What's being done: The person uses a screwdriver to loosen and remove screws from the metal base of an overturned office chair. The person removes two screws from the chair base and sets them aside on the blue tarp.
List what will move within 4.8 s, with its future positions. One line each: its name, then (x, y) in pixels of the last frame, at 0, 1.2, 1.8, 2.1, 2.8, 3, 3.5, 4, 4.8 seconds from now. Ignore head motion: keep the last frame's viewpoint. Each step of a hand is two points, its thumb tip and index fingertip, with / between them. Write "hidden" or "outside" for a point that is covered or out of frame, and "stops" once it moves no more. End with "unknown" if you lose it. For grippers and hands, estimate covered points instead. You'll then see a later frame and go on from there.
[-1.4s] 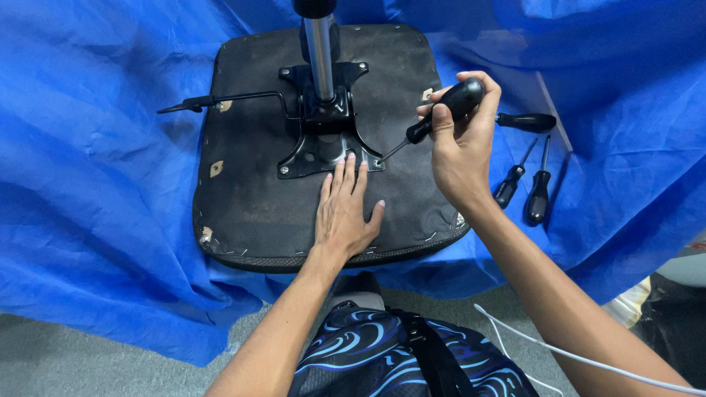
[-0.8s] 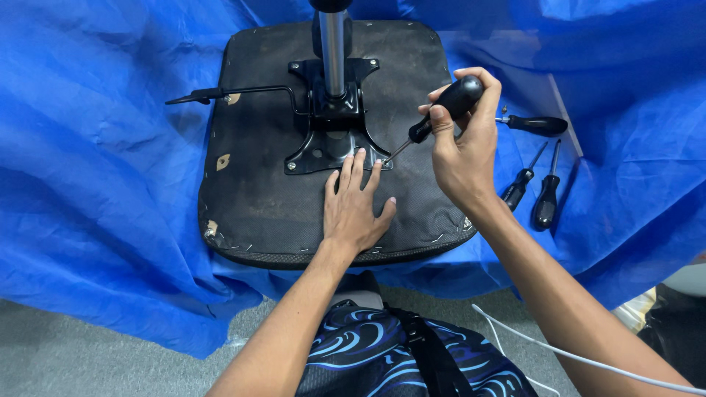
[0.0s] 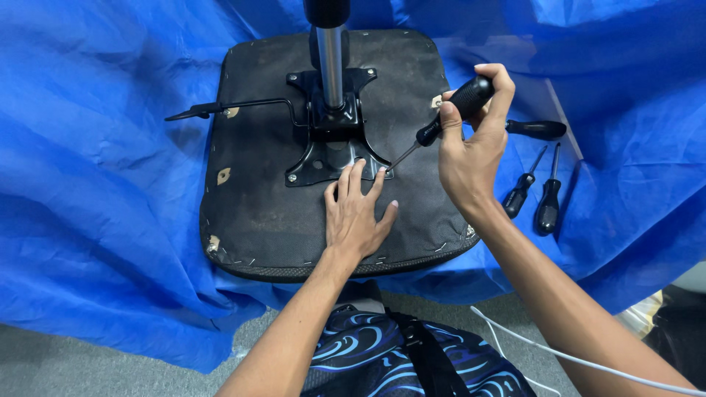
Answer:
large black-handled screwdriver: (441, 121) (411, 117) (408, 118) (407, 119) (410, 117) (417, 116) (422, 117) (414, 114) (410, 116)
right hand: (442, 101)/(480, 67) (406, 107)/(421, 60) (390, 93)/(411, 68) (400, 95)/(410, 61) (392, 93)/(413, 65) (411, 92)/(421, 70) (413, 72)/(424, 58) (420, 86)/(419, 47) (396, 79)/(413, 50)

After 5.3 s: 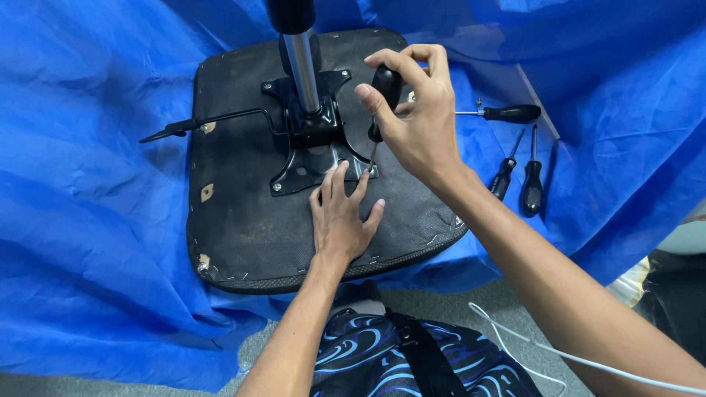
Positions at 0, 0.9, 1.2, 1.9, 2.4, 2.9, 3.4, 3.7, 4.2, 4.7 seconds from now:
right hand: (361, 91)/(372, 60) (380, 82)/(371, 49) (380, 74)/(391, 48) (378, 84)/(360, 53) (381, 77)/(359, 48) (377, 79)/(356, 52) (378, 74)/(356, 55) (366, 81)/(357, 60) (371, 85)/(371, 64) (364, 83)/(367, 56)

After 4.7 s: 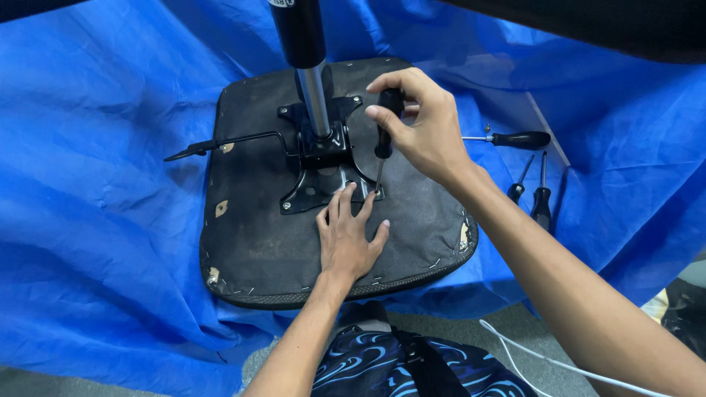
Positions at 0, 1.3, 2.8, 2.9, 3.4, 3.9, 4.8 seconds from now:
right hand: (372, 110)/(375, 86) (376, 119)/(377, 91) (360, 119)/(360, 96) (368, 118)/(369, 94) (380, 111)/(384, 90) (370, 108)/(374, 92) (378, 106)/(381, 87)

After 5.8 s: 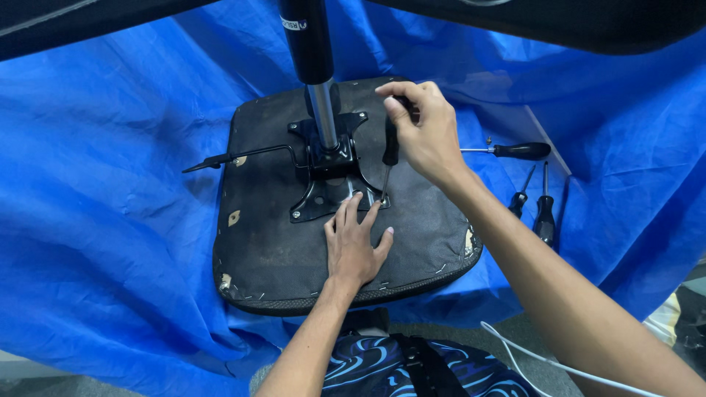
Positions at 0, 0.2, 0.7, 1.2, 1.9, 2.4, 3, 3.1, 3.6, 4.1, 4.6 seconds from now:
right hand: (388, 101)/(384, 90) (388, 97)/(376, 91) (390, 100)/(383, 92) (408, 101)/(394, 85) (396, 108)/(386, 88) (405, 99)/(392, 82) (380, 111)/(387, 94) (386, 109)/(378, 85) (392, 100)/(379, 94) (395, 109)/(389, 84) (383, 111)/(379, 84)

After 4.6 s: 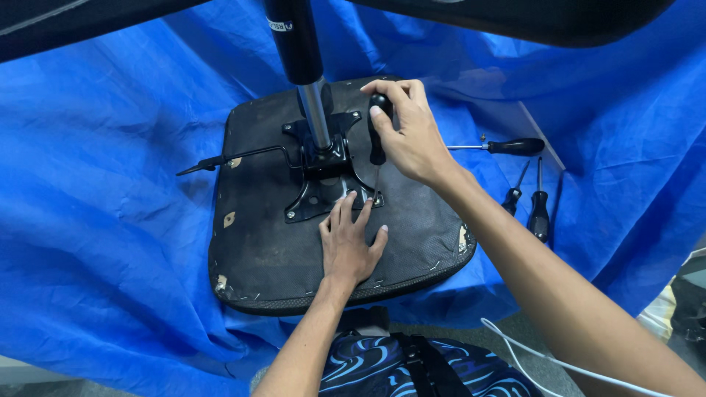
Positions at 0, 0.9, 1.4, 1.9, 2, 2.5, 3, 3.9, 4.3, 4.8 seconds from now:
left hand: (384, 231)/(368, 201) (375, 207)/(368, 195) stops
right hand: (372, 110)/(366, 84) (390, 116)/(381, 88) (385, 118)/(380, 98) (367, 128)/(380, 98) (370, 123)/(381, 102) (370, 128)/(366, 104) (370, 120)/(361, 94) (377, 120)/(363, 96) (375, 122)/(369, 93) (381, 125)/(370, 89)

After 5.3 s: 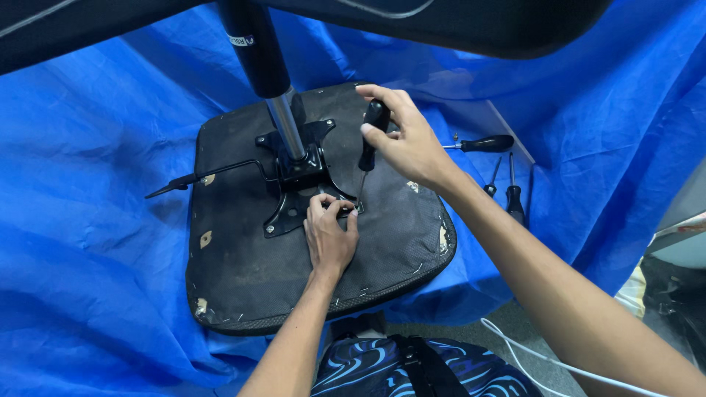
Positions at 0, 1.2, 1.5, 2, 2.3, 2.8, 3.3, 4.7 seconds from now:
left hand: (355, 213)/(350, 208) (351, 218)/(350, 207) (351, 218)/(352, 203) (351, 216)/(349, 209) (351, 217)/(352, 204) (350, 218)/(345, 192) (348, 221)/(348, 202) (353, 220)/(353, 201)
right hand: (361, 130)/(357, 89) (365, 122)/(352, 100) (369, 121)/(365, 99) (363, 125)/(345, 99) (356, 127)/(355, 111) (358, 122)/(347, 99) (355, 121)/(340, 96) (345, 133)/(342, 114)

